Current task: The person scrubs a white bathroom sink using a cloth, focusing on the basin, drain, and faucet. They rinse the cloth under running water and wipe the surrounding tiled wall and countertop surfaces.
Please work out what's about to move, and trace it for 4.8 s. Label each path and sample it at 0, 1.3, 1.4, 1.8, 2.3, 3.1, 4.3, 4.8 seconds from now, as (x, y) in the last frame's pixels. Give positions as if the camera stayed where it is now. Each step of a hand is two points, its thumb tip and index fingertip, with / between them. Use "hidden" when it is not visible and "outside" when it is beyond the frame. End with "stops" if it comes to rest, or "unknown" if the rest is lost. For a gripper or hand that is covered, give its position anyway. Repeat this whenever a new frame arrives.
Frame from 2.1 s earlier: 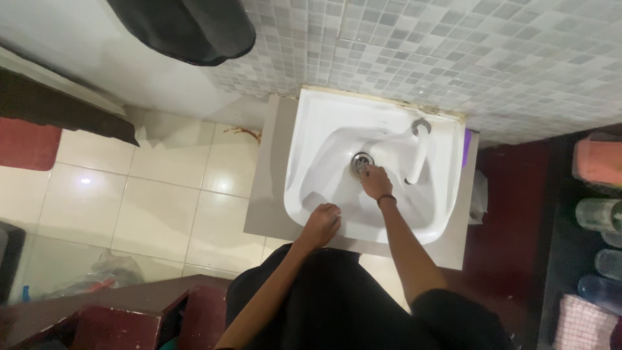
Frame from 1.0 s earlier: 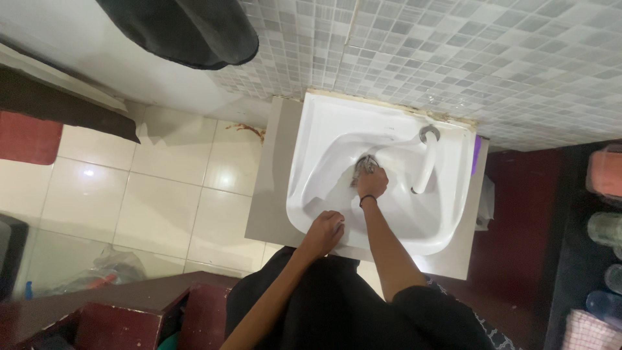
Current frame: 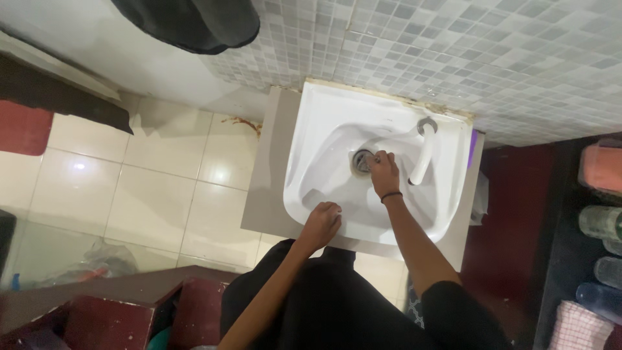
small grey patterned cloth: (370, 161) (369, 157) (365, 155) (355, 168) (358, 170) (361, 174) (368, 168) (373, 171)
left hand: (337, 218)/(339, 211) (338, 218)/(339, 213) (339, 218)/(339, 212) (339, 217)/(339, 211) (339, 216)/(340, 210) (325, 201)/(325, 196) stops
right hand: (375, 168)/(367, 159) (368, 157)/(371, 147) (365, 159)/(365, 149) (359, 176)/(353, 166) (363, 178)/(357, 170) (365, 177)/(363, 172) (372, 176)/(366, 167) (373, 177)/(373, 163)

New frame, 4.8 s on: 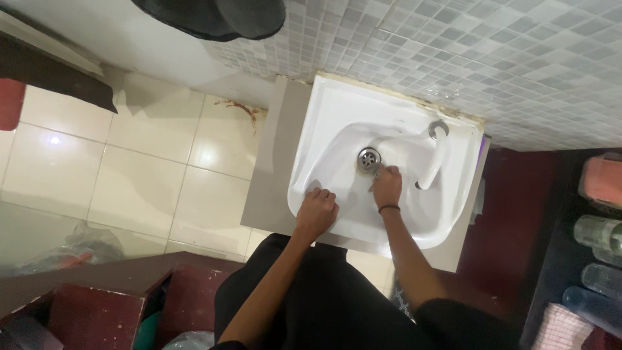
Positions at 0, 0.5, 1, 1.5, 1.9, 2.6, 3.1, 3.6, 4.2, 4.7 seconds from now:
small grey patterned cloth: (378, 172) (378, 172) (373, 161) (362, 162) (360, 161) (360, 178) (361, 174) (363, 167) (375, 173) (381, 168)
right hand: (378, 179)/(378, 164) (379, 180)/(378, 167) (375, 169)/(371, 155) (365, 171)/(360, 153) (363, 170)/(357, 155) (368, 186)/(356, 173) (367, 184)/(359, 172) (363, 178)/(359, 161) (379, 179)/(372, 170) (381, 170)/(378, 163)

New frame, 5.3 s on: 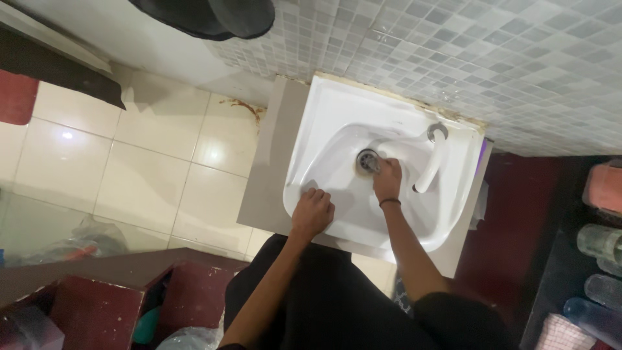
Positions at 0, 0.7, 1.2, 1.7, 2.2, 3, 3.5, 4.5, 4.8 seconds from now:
small grey patterned cloth: (374, 164) (345, 179) (334, 172) (330, 170) (335, 160) (333, 140) (331, 125) (329, 111) (318, 121)
left hand: (329, 204)/(326, 204) (330, 204)/(326, 204) (331, 204)/(328, 204) (331, 205)/(328, 206) (332, 204)/(328, 205) (331, 206)/(328, 204) (331, 205)/(326, 203) (311, 174)/(301, 148) (316, 169)/(293, 136)
right hand: (378, 172)/(378, 157) (354, 186)/(344, 179) (341, 175)/(337, 170) (333, 174)/(333, 167) (333, 160)/(339, 158) (337, 140)/(333, 122) (342, 131)/(328, 118) (337, 120)/(328, 104) (329, 129)/(316, 112)

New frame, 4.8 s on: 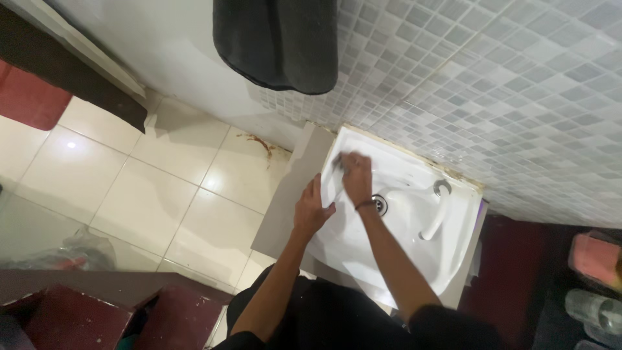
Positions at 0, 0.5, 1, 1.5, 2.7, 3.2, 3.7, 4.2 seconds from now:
small grey patterned cloth: (341, 162) (339, 164) (405, 170) (342, 148) (396, 175) (345, 150) (335, 161) (330, 164)
right hand: (350, 171)/(341, 154) (347, 171)/(341, 154) (406, 176)/(409, 163) (346, 157)/(345, 140) (398, 184)/(398, 168) (351, 161)/(350, 143) (342, 169)/(336, 151) (339, 171)/(329, 152)

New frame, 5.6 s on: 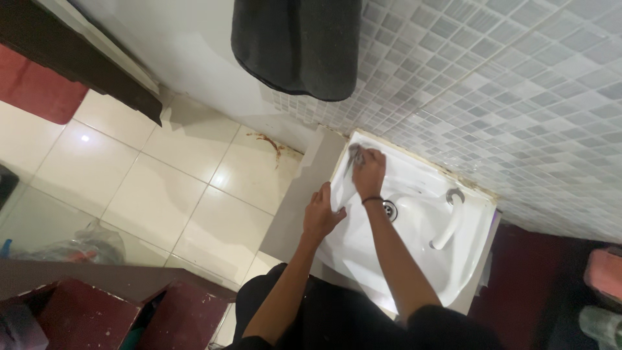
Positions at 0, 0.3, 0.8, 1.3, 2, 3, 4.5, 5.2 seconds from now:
small grey patterned cloth: (357, 154) (357, 157) (340, 204) (337, 210) (366, 206) (378, 171) (329, 208) (351, 151)
left hand: (344, 211)/(328, 184) (344, 211)/(329, 184) (335, 241)/(320, 206) (329, 247)/(315, 221) (329, 246)/(315, 219) (327, 242)/(314, 216) (328, 249)/(315, 220) (326, 228)/(319, 202)
right hand: (359, 163)/(360, 149) (361, 164)/(359, 153) (345, 215)/(340, 201) (344, 218)/(341, 204) (365, 208)/(368, 200) (384, 179)/(382, 164) (330, 211)/(325, 199) (352, 155)/(348, 142)

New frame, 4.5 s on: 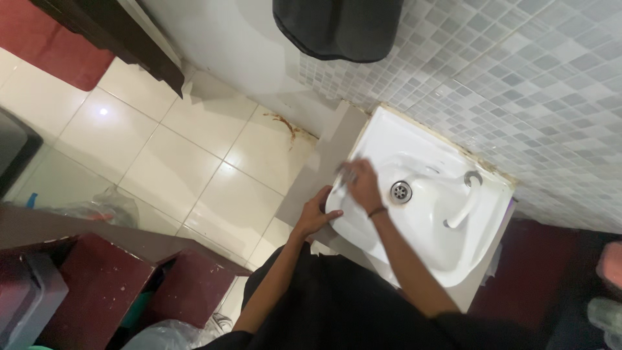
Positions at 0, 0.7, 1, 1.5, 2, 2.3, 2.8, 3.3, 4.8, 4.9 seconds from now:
small grey patterned cloth: (347, 173) (373, 120) (363, 134) (374, 121) (359, 146) (378, 111) (349, 165) (385, 124) (437, 159) (448, 161)
left hand: (342, 213)/(331, 186) (342, 192)/(337, 167) (344, 192)/(338, 167) (343, 191)/(338, 166) (342, 192)/(337, 170) (344, 191)/(338, 169) (344, 193)/(339, 171) (335, 196)/(358, 176) (359, 206)/(366, 166) (360, 206)/(365, 166)
right hand: (347, 176)/(344, 163) (374, 124)/(371, 111) (362, 137)/(356, 131) (372, 124)/(371, 113) (362, 148)/(356, 136) (377, 114)/(378, 104) (356, 173)/(351, 156) (390, 132)/(389, 118) (435, 160)/(442, 154) (443, 162)/(451, 162)

